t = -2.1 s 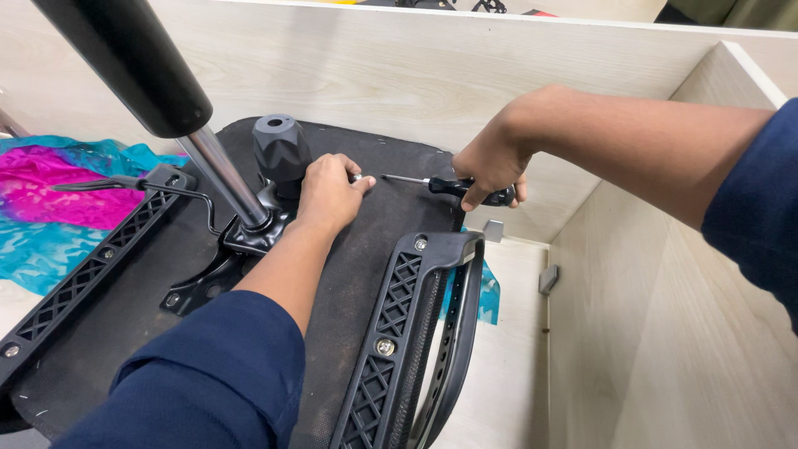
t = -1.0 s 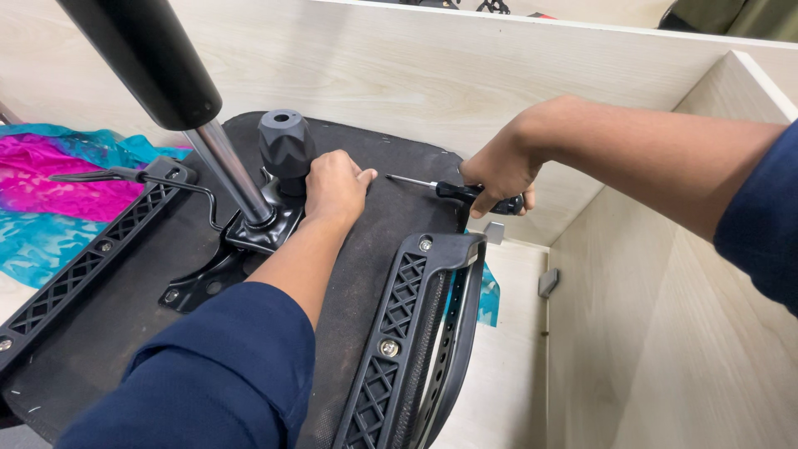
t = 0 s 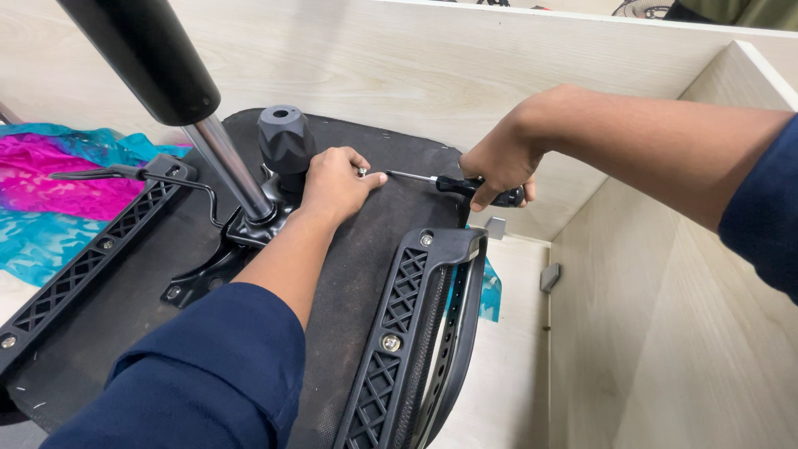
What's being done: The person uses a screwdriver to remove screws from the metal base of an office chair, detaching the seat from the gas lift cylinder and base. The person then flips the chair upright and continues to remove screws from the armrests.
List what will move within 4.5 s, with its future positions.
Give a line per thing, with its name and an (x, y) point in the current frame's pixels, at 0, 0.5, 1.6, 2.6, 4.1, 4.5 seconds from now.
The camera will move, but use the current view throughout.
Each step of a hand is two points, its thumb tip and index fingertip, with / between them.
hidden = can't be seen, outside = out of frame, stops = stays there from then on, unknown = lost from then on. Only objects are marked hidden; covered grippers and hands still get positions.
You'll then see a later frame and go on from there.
black-handled screwdriver: (454, 186) (453, 186) (454, 185) (461, 184) (377, 254) (247, 326)
left hand: (377, 179)/(364, 175) (371, 171)/(359, 180) (370, 178)/(353, 152) (376, 161)/(359, 170) (271, 321)/(297, 322) (146, 386)/(192, 379)
right hand: (469, 209)/(505, 195) (470, 210)/(503, 191) (469, 209)/(502, 193) (480, 210)/(508, 188) (415, 272)/(431, 254) (259, 349)/(293, 314)

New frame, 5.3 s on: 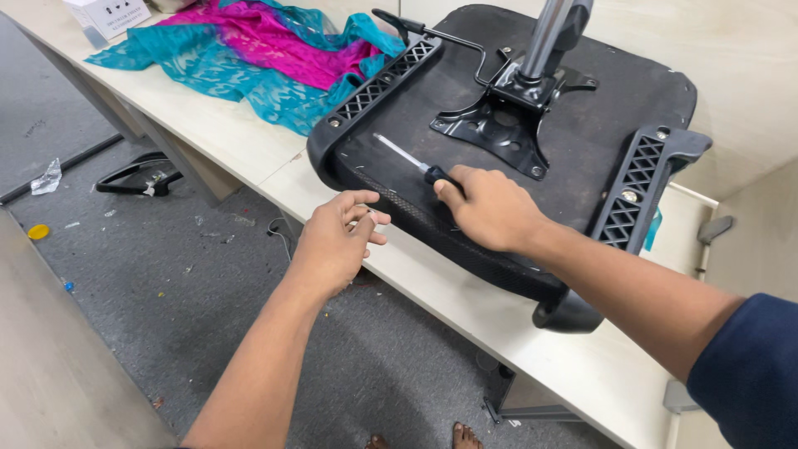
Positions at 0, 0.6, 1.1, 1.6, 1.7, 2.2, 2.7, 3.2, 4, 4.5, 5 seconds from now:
black-handled screwdriver: (438, 178) (373, 155) (388, 107) (383, 99) (388, 98) (404, 91) (421, 76) (429, 78) (431, 78) (433, 79) (437, 54)
small bunch of metal screws: (354, 224) (306, 182) hidden hidden hidden hidden (341, 120) (349, 136) (353, 142) hidden hidden
left hand: (369, 218)/(377, 200) (329, 179)/(336, 176) (329, 133)/(336, 129) (315, 96)/(326, 95) (313, 93)/(326, 93) (321, 87)/(333, 90) (337, 117)/(341, 121) (350, 143)/(351, 135) (353, 148)/(356, 136) (383, 68)/(387, 58) (379, 44)/(376, 31)
right hand: (438, 184)/(451, 195) (372, 163)/(381, 185) (383, 113)/(384, 134) (378, 106)/(382, 129) (383, 105)/(386, 126) (396, 98)/(400, 119) (411, 80)/(426, 87) (418, 88)/(433, 96) (420, 87)/(433, 98) (427, 97)/(440, 84) (439, 68)/(460, 54)

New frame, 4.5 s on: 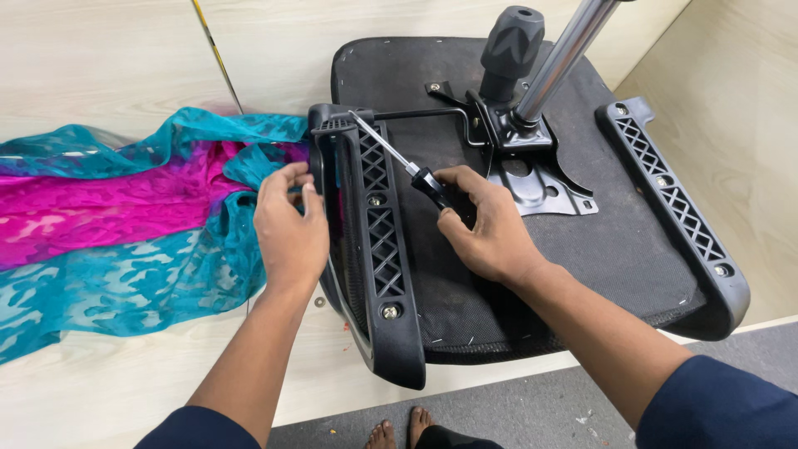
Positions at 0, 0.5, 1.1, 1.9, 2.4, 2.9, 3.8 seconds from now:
black-handled screwdriver: (425, 182) (434, 157) (447, 51) outside outside outside outside
silver screw: (434, 87) (434, 87) (434, 87) (423, 74) (421, 72) stops
left hand: (309, 188)/(303, 171) (304, 168)/(290, 153) (349, 161)/(349, 144) (311, 71)/(383, 105) (334, 100)/(362, 92) (339, 105)/(365, 87) (339, 100)/(366, 84)
right hand: (441, 212)/(433, 183) (459, 176)/(464, 143) (454, 4)/outside outside outside outside outside

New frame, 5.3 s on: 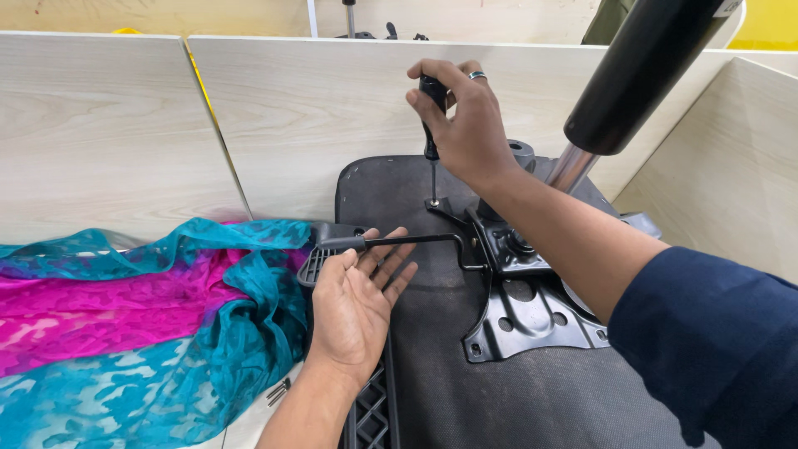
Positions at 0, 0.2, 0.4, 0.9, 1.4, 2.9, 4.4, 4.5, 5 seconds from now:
black-handled screwdriver: (433, 141) (423, 140) (427, 138) (423, 138) (442, 135) (444, 138) (453, 164) (454, 167) (460, 169)
right hand: (411, 96)/(412, 74) (406, 98)/(401, 77) (396, 98)/(403, 76) (403, 88)/(398, 64) (437, 77)/(431, 59) (447, 81)/(441, 54) (452, 142)/(449, 112) (451, 141)/(452, 116) (460, 141)/(467, 114)

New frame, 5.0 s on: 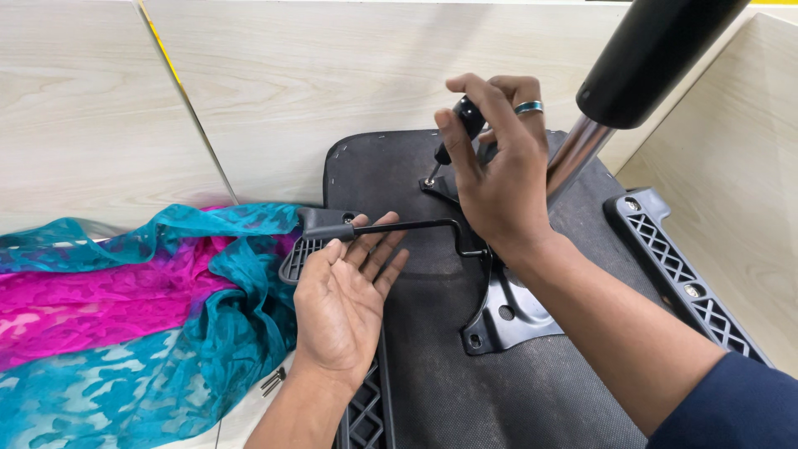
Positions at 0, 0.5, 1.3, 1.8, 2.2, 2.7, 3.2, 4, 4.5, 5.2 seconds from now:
right hand: (449, 113)/(456, 82) (450, 98)/(455, 57) (452, 91)/(458, 68) (454, 102)/(462, 63) (453, 99)/(458, 86) (457, 83)/(461, 84) (443, 90)/(467, 91) (458, 105)/(482, 100) (444, 105)/(472, 107) (451, 97)/(474, 89)

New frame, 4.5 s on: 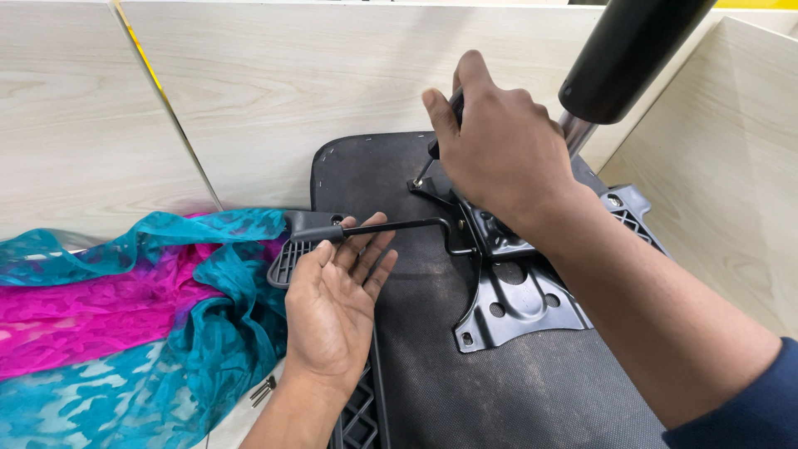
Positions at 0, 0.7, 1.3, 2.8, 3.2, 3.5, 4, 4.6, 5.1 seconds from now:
black-handled screwdriver: (436, 145) (437, 143) (438, 144) (407, 200) (415, 161) (428, 141) (439, 142) stops
left hand: (322, 241)/(357, 220) (326, 245)/(353, 219) (269, 233)/(331, 223) (287, 239)/(332, 230) (294, 247)/(331, 224) (293, 247)/(331, 221) (282, 237)/(327, 221) stops
right hand: (439, 101)/(466, 103) (447, 93)/(469, 85) (441, 100)/(465, 99) (392, 222)/(426, 234) (405, 164)/(429, 154) (420, 117)/(450, 114) (443, 88)/(468, 96) (446, 80)/(469, 90) (448, 79)/(470, 92)

